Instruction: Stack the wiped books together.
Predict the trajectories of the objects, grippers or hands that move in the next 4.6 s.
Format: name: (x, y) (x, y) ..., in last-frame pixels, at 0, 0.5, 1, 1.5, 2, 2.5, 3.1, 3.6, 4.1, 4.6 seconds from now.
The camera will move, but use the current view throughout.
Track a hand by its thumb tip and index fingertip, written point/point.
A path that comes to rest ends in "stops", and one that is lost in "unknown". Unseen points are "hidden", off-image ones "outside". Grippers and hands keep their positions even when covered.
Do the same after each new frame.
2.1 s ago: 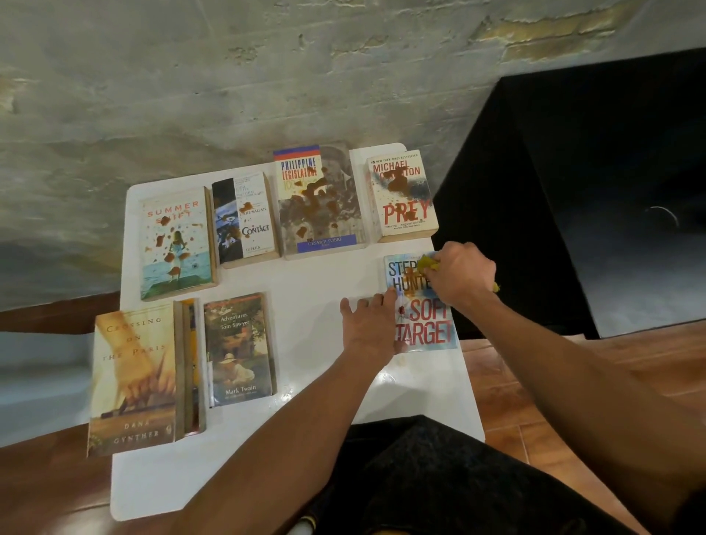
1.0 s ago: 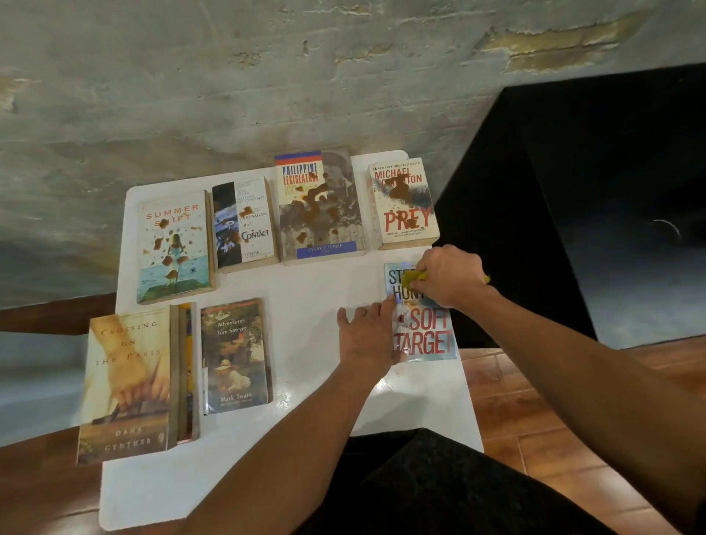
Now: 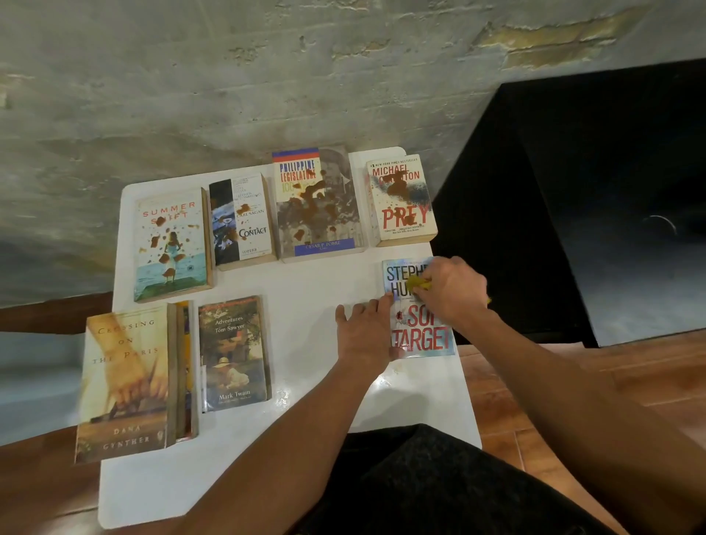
Stephen Hunter 'Soft Target' paperback: (418, 308) (418, 308) (418, 308) (418, 309) (413, 333) (414, 306) (414, 299) stops
yellow cleaning cloth: (419, 283) (412, 270) (419, 271) (396, 272) (394, 314) (395, 286) (394, 295) (396, 346) (437, 290) (418, 283)
left hand: (406, 346)/(388, 297) (408, 347)/(389, 296) (406, 347)/(387, 294) (402, 346)/(381, 307) (392, 353)/(380, 311) (388, 330)/(371, 300) (400, 346)/(380, 315) (390, 355)/(377, 319) (419, 331)/(390, 282) (415, 335)/(383, 281)
right hand: (410, 285)/(428, 278) (404, 273)/(420, 269) (413, 273)/(411, 256) (405, 302)/(392, 272) (412, 349)/(391, 320) (406, 320)/(391, 287) (404, 326)/(388, 296) (415, 367)/(393, 352) (433, 276)/(431, 259) (412, 319)/(410, 286)

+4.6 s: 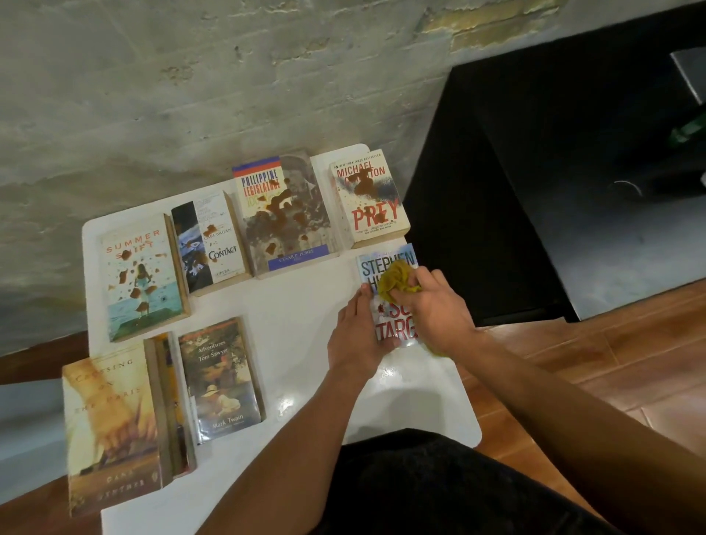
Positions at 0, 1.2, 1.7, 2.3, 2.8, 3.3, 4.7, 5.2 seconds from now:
Stephen Hunter 'Soft Target' paperback: (396, 296) (398, 298) (395, 298) (404, 300) (345, 299) (288, 319) (110, 388) (117, 400)
yellow cleaning cloth: (397, 280) (400, 257) (415, 273) (435, 294) (431, 300) (317, 306) (76, 467) (95, 394)
left hand: (401, 333)/(363, 283) (402, 336)/(365, 287) (388, 296)/(368, 292) (405, 275)/(383, 296) (321, 281)/(339, 291) (263, 268)/(316, 267) (54, 333)/(107, 342) (43, 330)/(131, 306)
right hand: (396, 317)/(390, 284) (395, 293)/(393, 254) unknown

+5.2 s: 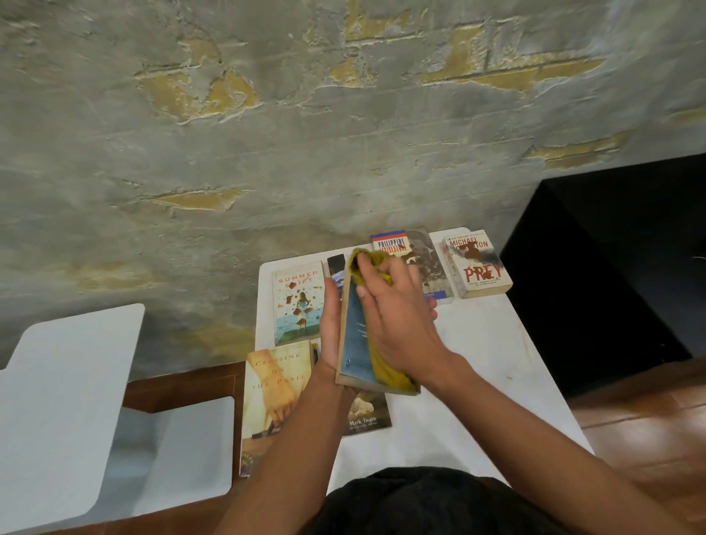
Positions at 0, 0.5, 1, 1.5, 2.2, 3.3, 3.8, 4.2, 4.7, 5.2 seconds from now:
Stephen Hunter 'Soft Target' paperback: (375, 327) (387, 327) (395, 335) (392, 315) (399, 319) (368, 369) (356, 382) stops
yellow cleaning cloth: (373, 314) (396, 301) (388, 298) (410, 316) (412, 313) (479, 357) (508, 387) (524, 388) (523, 358) (469, 365)
left hand: (343, 278)/(388, 273) (350, 285)/(392, 289) (390, 286)/(408, 297) (371, 279)/(404, 290) (392, 281)/(429, 289) (368, 321)/(354, 340) (388, 361)/(321, 343) (383, 364)/(323, 351) (386, 371)/(321, 361) (389, 370)/(325, 363)
right hand: (361, 282)/(360, 251) (391, 270)/(393, 242) (396, 252)/(403, 225) (415, 288)/(432, 257) (418, 281)/(431, 251) (504, 330)/(513, 316) (532, 357)/(538, 342) (531, 367)/(536, 346) (517, 363)/(516, 339) (468, 393)/(454, 366)

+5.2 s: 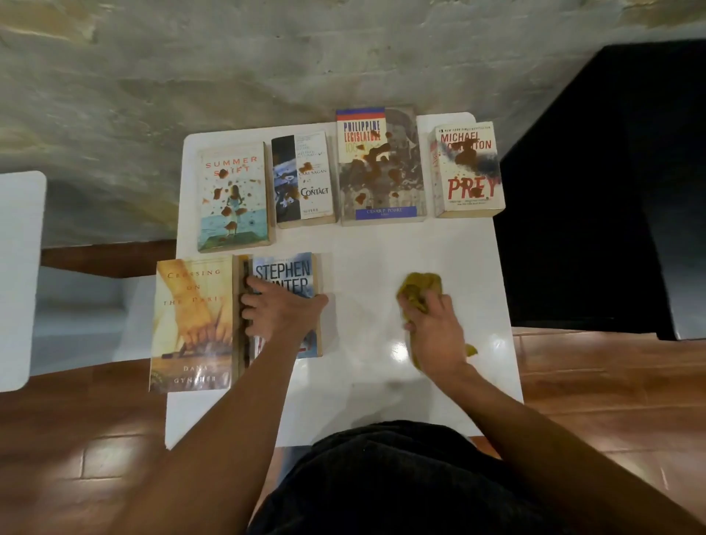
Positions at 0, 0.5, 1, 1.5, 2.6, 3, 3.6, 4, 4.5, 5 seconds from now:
yellow cleaning cloth: (419, 300) (402, 296) (370, 352) (405, 332) (478, 286) (501, 230) (486, 216) (473, 200) (485, 187) (472, 194)
left hand: (325, 299)/(251, 283) (328, 300)/(251, 282) (320, 299)/(243, 282) (318, 292)/(243, 280) (395, 229)/(381, 208) (443, 199)/(425, 163) (453, 200)/(436, 158) stops
right hand: (411, 329)/(402, 300) (400, 325)/(384, 297) (383, 377)/(362, 371) (391, 372)/(406, 350) (496, 251)/(481, 241) (513, 194)/(503, 190) (481, 189)/(481, 193) (463, 202)/(469, 187) (476, 186)/(485, 172) (465, 193)/(470, 175)

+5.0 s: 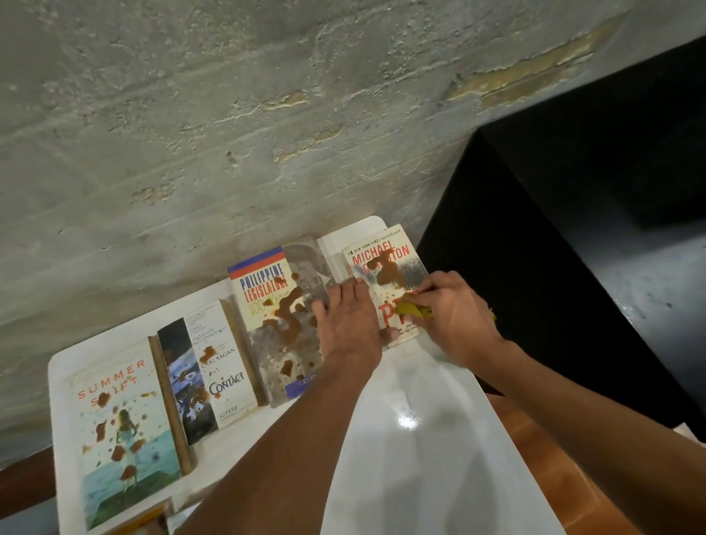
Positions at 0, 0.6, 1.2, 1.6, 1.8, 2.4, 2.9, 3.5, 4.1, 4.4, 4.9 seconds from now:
yellow cleaning cloth: (414, 310) (418, 292) (420, 283) (407, 296) (407, 284) (404, 290) (408, 282) (405, 280) (403, 277) (400, 276) (392, 288)
right hand: (405, 313)/(403, 287) (406, 296)/(409, 269) (406, 287)/(411, 263) (395, 298)/(394, 275) (395, 287)/(397, 262) (391, 293)/(393, 271) (395, 282)/(403, 266) (392, 284)/(399, 269) (389, 279)/(396, 263) (389, 277)/(395, 261) (379, 293)/(380, 273)

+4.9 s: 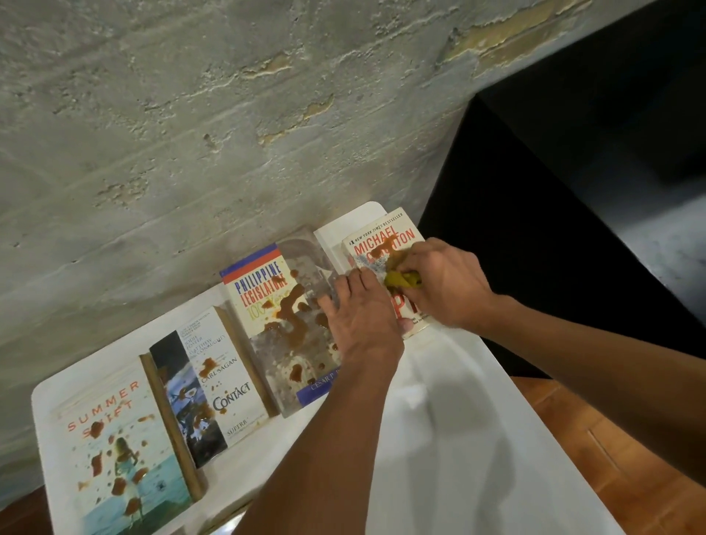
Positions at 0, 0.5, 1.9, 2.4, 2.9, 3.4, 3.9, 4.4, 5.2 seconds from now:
yellow cleaning cloth: (403, 278) (440, 263) (393, 233) (378, 235) (363, 242) (369, 246) (381, 240) (385, 266) (420, 321)
left hand: (407, 315)/(363, 270) (413, 315)/(369, 267) (413, 310)/(369, 266) (412, 310)/(367, 267) (411, 313)/(367, 269) (412, 311)/(368, 268) (410, 312)/(365, 267) (409, 311)/(361, 270) (406, 341)/(370, 319)
right hand: (389, 284)/(388, 263) (415, 244)/(419, 233) (384, 239)/(390, 234) (369, 239)/(376, 231) (354, 248)/(361, 240) (363, 259)/(361, 247) (375, 252)/(374, 239) (380, 278)/(371, 265) (411, 340)/(399, 324)

